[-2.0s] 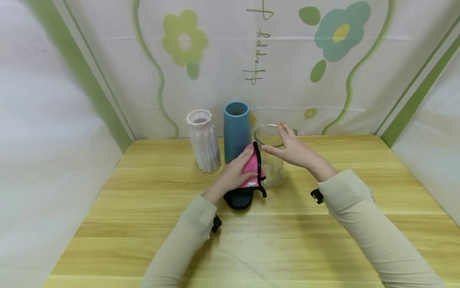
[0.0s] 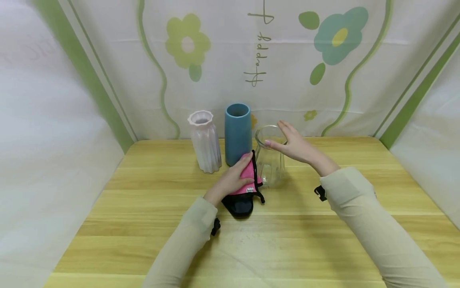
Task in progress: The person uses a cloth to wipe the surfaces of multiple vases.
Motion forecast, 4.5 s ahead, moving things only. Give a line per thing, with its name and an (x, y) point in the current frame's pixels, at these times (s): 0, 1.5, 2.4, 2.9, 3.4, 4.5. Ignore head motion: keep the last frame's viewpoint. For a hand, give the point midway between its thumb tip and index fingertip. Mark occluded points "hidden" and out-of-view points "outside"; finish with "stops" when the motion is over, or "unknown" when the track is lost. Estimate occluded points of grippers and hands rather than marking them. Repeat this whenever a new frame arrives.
pink cloth with black trim: (245, 185) (241, 182) (249, 176) (242, 184) stops

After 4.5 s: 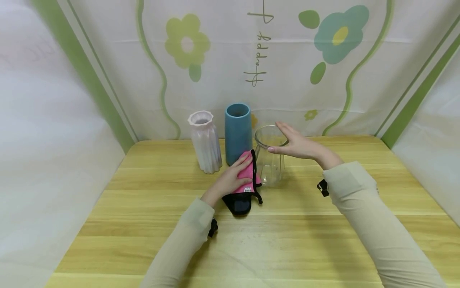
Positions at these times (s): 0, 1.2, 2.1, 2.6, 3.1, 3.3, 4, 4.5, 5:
pink cloth with black trim: (244, 183) (244, 183) (250, 176) (243, 182) (254, 168) (256, 170) (247, 180) (250, 173) (245, 181)
left hand: (253, 169) (253, 169) (256, 163) (251, 168) (257, 155) (259, 159) (253, 171) (256, 162) (253, 170)

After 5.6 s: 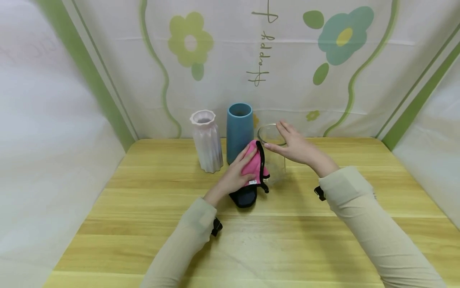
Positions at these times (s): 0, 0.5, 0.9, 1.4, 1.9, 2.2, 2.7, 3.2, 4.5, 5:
pink cloth with black trim: (251, 174) (248, 180) (246, 182) (251, 173) (245, 183) (245, 183) (252, 169) (246, 178) (250, 176) (245, 182)
left hand: (257, 162) (256, 170) (254, 171) (258, 161) (253, 173) (253, 172) (257, 158) (254, 168) (257, 164) (252, 171)

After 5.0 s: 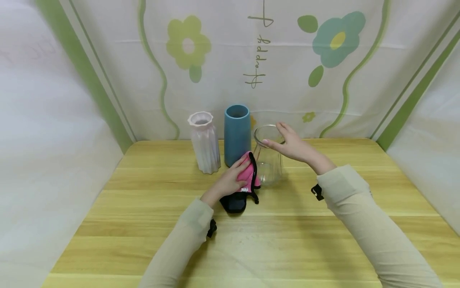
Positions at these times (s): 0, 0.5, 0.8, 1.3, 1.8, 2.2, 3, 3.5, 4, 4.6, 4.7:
pink cloth with black trim: (243, 182) (245, 177) (250, 171) (246, 180) (243, 182) (244, 175) (241, 182) (240, 180) (248, 171) (244, 182) (244, 182)
left hand: (250, 171) (251, 164) (254, 158) (251, 167) (249, 170) (250, 162) (248, 171) (248, 168) (254, 159) (250, 171) (250, 171)

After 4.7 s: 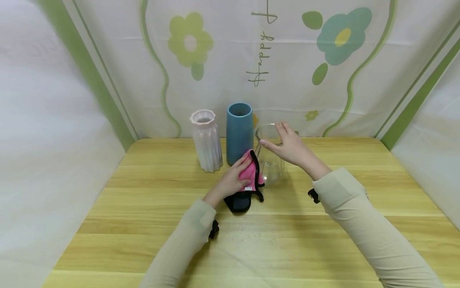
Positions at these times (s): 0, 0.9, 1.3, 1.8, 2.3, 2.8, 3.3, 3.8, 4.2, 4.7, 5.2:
pink cloth with black trim: (246, 181) (249, 174) (244, 182) (244, 180) (249, 171) (244, 182) (244, 179) (247, 176) (243, 183) (247, 174) (247, 179)
left hand: (252, 170) (254, 162) (252, 170) (250, 167) (256, 159) (251, 171) (251, 165) (255, 162) (252, 171) (254, 162) (256, 166)

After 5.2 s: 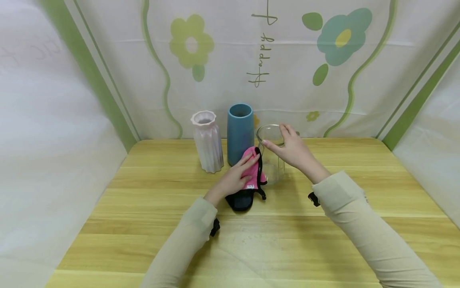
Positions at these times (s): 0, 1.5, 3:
pink cloth with black trim: (248, 179) (185, 185) (178, 174)
left hand: (257, 167) (192, 168) (180, 159)
right hand: (273, 132) (299, 124) unknown

